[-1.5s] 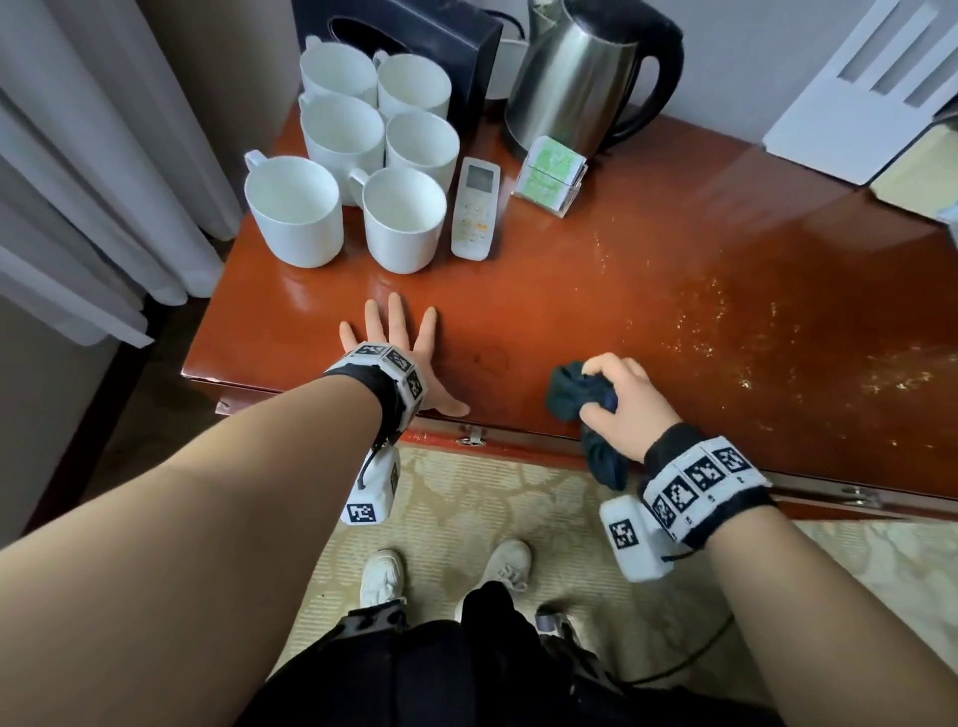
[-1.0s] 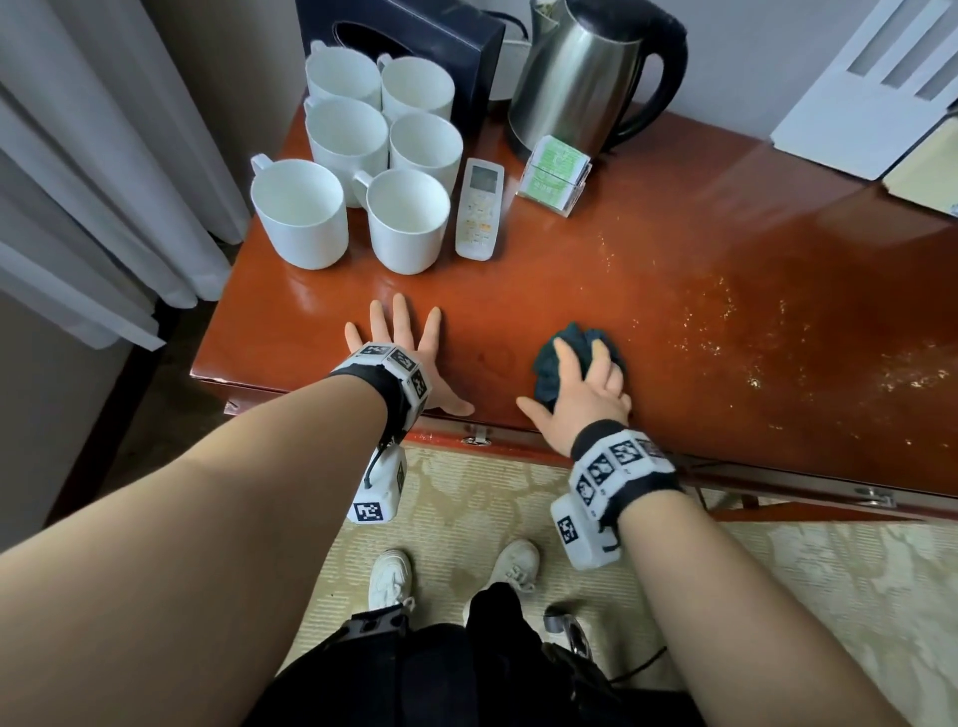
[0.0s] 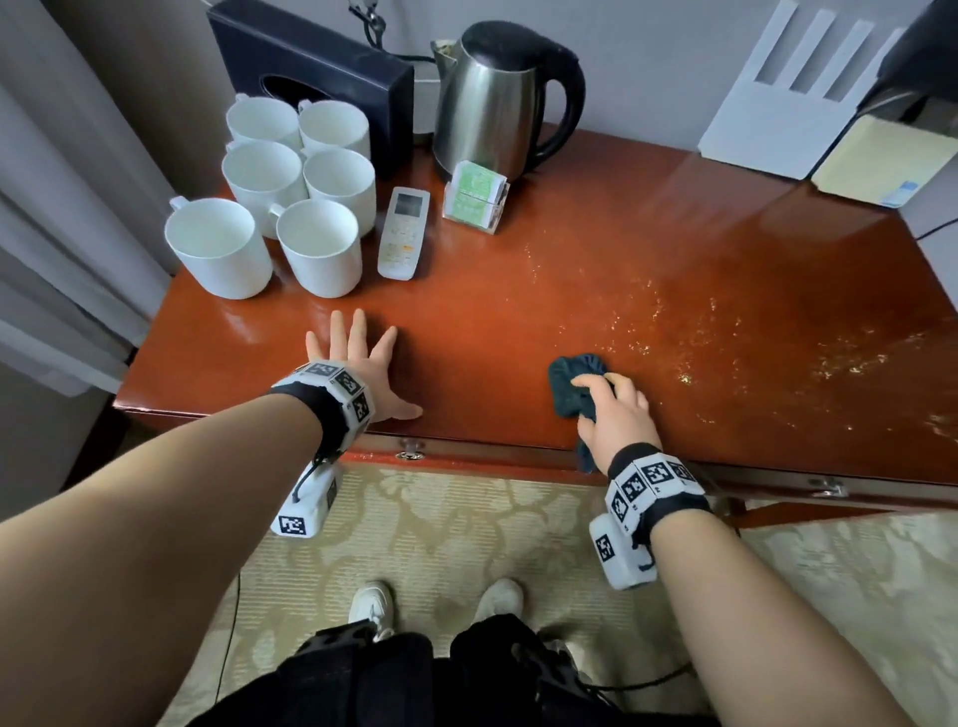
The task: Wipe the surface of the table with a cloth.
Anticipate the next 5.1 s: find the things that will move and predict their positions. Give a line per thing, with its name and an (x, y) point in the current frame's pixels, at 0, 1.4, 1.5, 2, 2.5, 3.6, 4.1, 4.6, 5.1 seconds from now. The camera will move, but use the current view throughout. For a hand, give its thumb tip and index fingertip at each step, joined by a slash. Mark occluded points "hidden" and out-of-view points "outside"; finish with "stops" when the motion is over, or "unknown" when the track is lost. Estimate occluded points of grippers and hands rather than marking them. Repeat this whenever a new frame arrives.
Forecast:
dark teal cloth: (578, 390) (626, 365) (693, 369) (579, 414) (674, 373) (594, 291) (556, 254) (572, 197) (592, 257)
left hand: (423, 412)/(392, 326) (529, 397)/(481, 313) (530, 397)/(482, 314) (528, 396)/(483, 313) (524, 392)/(485, 318) (511, 352)/(472, 266) (517, 338)/(479, 259) (534, 317)/(498, 241) (533, 319)/(498, 242)
right hand: (584, 412)/(573, 379) (632, 395)/(618, 371) (696, 397)/(687, 374) (586, 444)/(567, 414) (682, 356)/(670, 339) (600, 292)/(592, 271) (581, 262)/(560, 243) (571, 198)/(570, 178) (595, 259)/(581, 240)

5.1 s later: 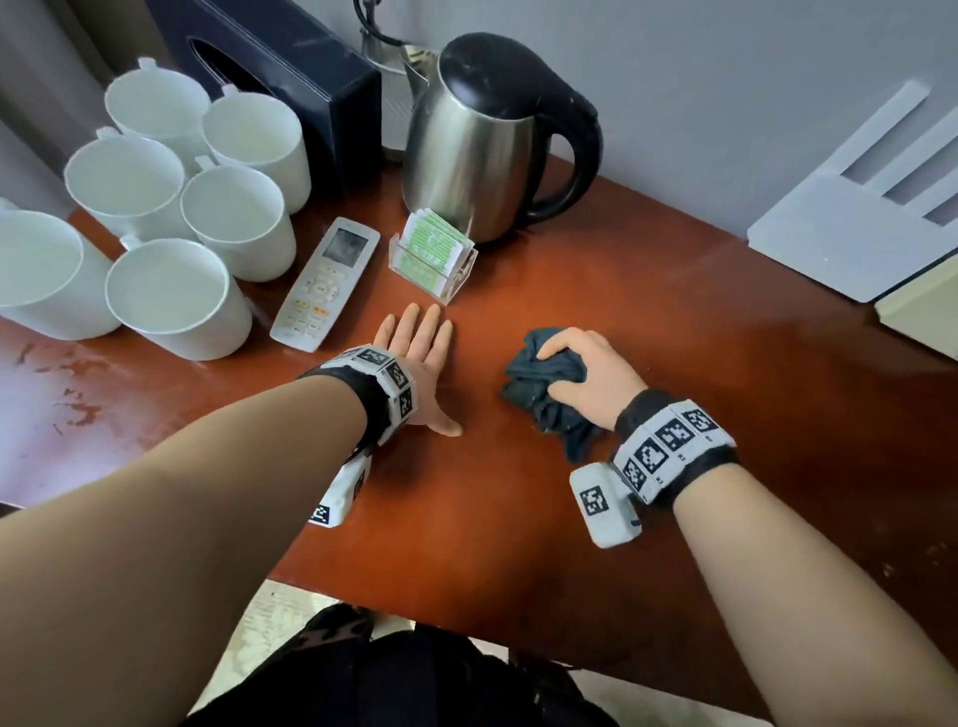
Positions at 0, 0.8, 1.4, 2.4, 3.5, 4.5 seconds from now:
dark teal cloth: (548, 382) (634, 384) (661, 384) (655, 432) (687, 484) (752, 552)
left hand: (459, 433)/(447, 319) (459, 433)/(447, 320) (457, 432)/(446, 320) (556, 466)/(507, 370) (541, 485)/(503, 382) (568, 526)/(534, 424)
right hand: (552, 385)/(539, 358) (605, 411)/(607, 395) (633, 411)/(628, 393) (682, 447)/(663, 424) (713, 491)/(699, 474) (745, 580)/(742, 535)

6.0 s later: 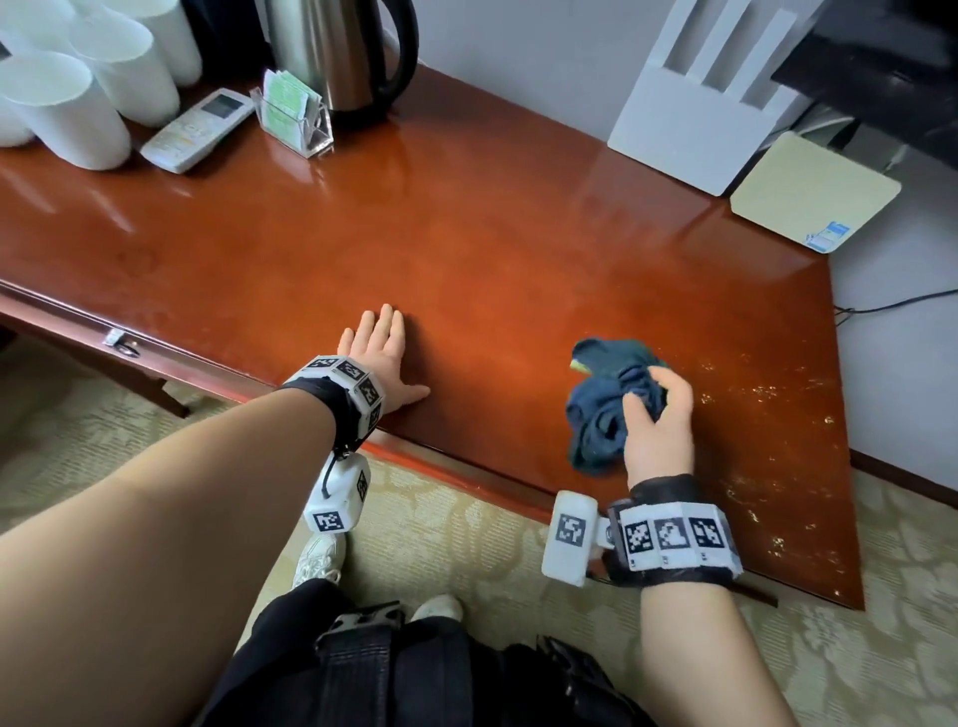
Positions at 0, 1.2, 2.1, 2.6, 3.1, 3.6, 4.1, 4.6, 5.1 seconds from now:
dark teal cloth: (609, 400) (519, 390) (683, 470) (644, 457) (702, 476) (712, 461) (848, 531) (758, 491) (777, 513)
left hand: (428, 387)/(398, 310) (421, 398)/(443, 312) (579, 458)/(569, 366) (588, 466)/(577, 376) (624, 501)/(616, 396) stops
right hand: (628, 394)/(638, 366) (516, 400)/(517, 376) (734, 476)/(714, 446) (655, 484)/(638, 442) (738, 481)/(735, 446) (695, 495)/(693, 447) (873, 530)/(873, 492) (781, 493)/(805, 461) (777, 529)/(766, 511)

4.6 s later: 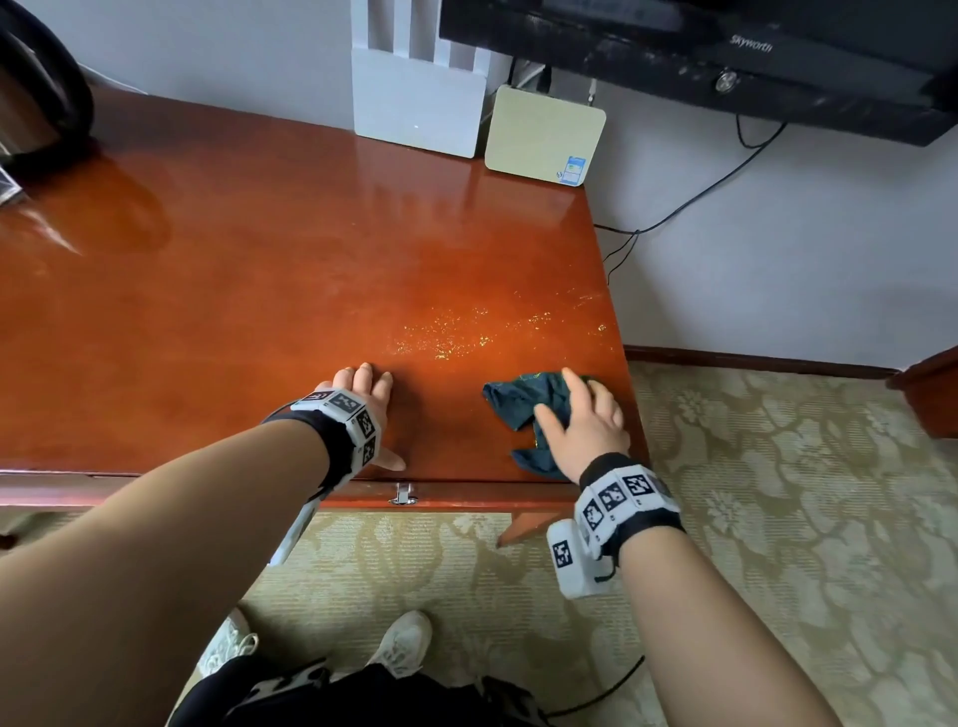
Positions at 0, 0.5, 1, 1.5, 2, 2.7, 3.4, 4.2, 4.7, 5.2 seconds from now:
dark teal cloth: (531, 409) (560, 424) (504, 426) (599, 408) (495, 410) (463, 366) (607, 346) (357, 320) (461, 316) (457, 314)
left hand: (405, 464)/(383, 366) (405, 464)/(383, 367) (407, 464)/(384, 366) (407, 463)/(383, 366) (406, 464)/(385, 366) (404, 462)/(384, 364) (387, 424)/(362, 333) (331, 392)/(317, 307) (335, 391)/(316, 306) (336, 391)/(297, 299)
right hand: (543, 404)/(565, 368) (561, 438)/(554, 425) (497, 439)/(474, 429) (612, 414)/(602, 396) (478, 432)/(476, 404) (474, 381)/(458, 344) (614, 341)/(621, 319) (354, 344)/(345, 308) (459, 319)/(456, 295) (455, 334)/(444, 315)

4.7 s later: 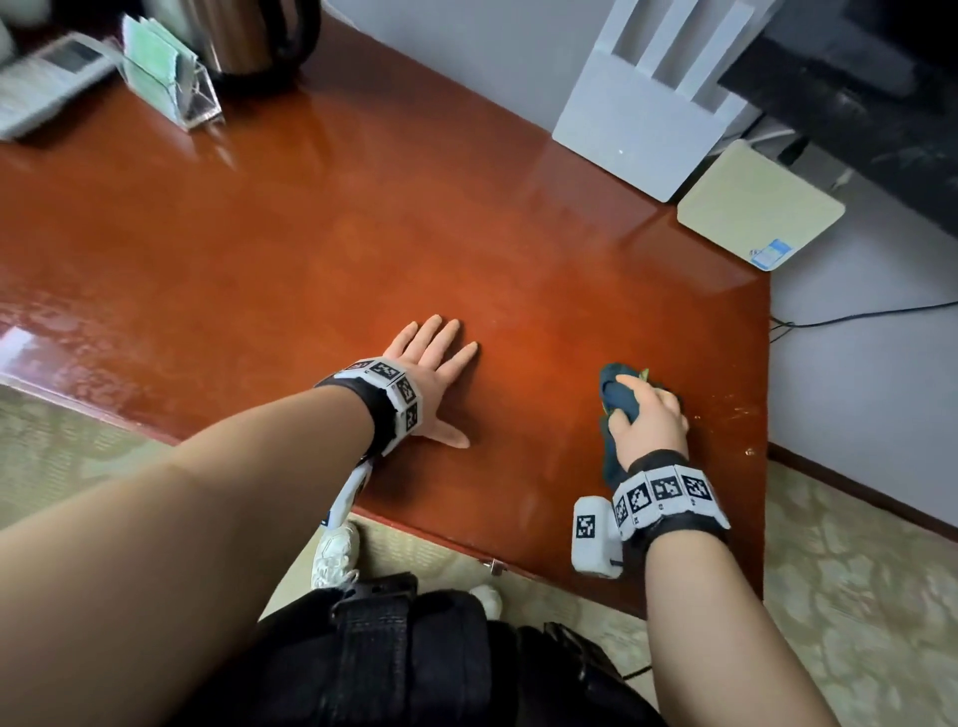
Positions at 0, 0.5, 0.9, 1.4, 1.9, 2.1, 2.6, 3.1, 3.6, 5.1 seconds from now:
dark teal cloth: (620, 402) (613, 395) (550, 379) (773, 425) (747, 431) (729, 423) (763, 395) (773, 410) (749, 424) (690, 528)
left hand: (471, 441)/(474, 337) (472, 442)/(458, 324) (478, 441)/(463, 325) (618, 460)/(600, 366) (638, 471)/(615, 376) (661, 473)/(625, 369) (656, 477)/(621, 369) (655, 475)/(621, 367) (654, 475)/(622, 369) (533, 503)/(523, 428)
right hand: (620, 407)/(619, 374) (606, 418)/(596, 388) (560, 416)/(539, 382) (784, 438)/(771, 410) (770, 424)/(780, 391) (703, 445)/(716, 390) (767, 376)/(761, 353) (789, 394)/(775, 380) (736, 438)/(729, 406) (670, 555)/(710, 519)

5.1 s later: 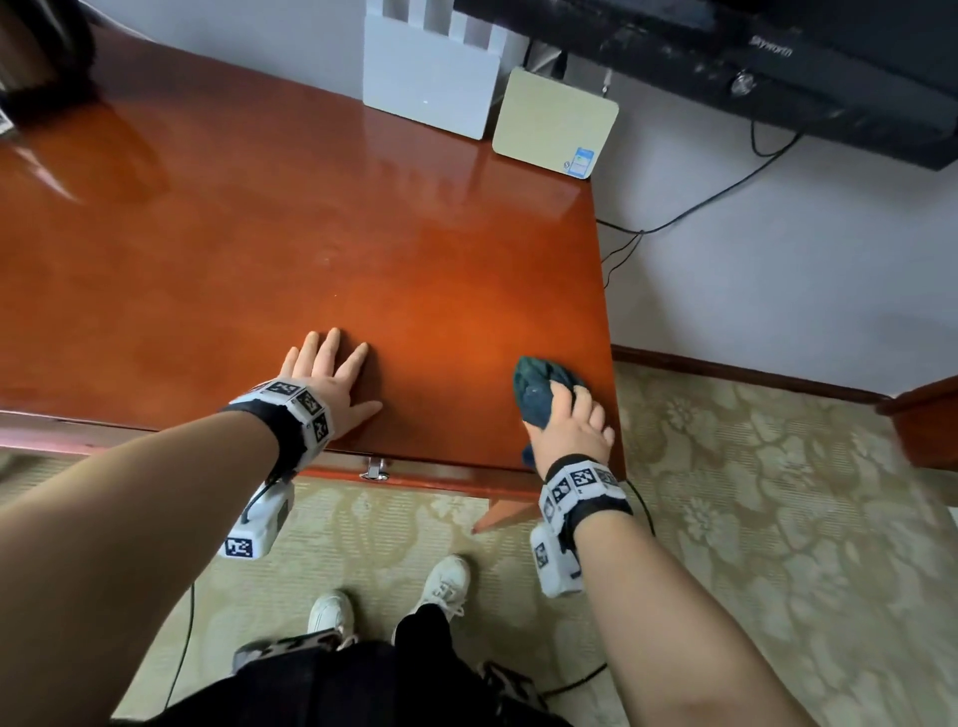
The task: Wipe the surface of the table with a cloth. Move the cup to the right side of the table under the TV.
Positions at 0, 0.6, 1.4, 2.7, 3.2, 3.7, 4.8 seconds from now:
dark teal cloth: (539, 391) (523, 318) (353, 267) (250, 301) (77, 211) outside outside
left hand: (383, 399)/(364, 340) (306, 380)/(254, 314) (267, 392)/(222, 319) (171, 321)/(169, 281) outside outside outside
right hand: (526, 418)/(556, 380) (525, 325)/(544, 297) (358, 288)/(351, 243) (248, 289)/(223, 249) (45, 193)/(31, 150) outside outside

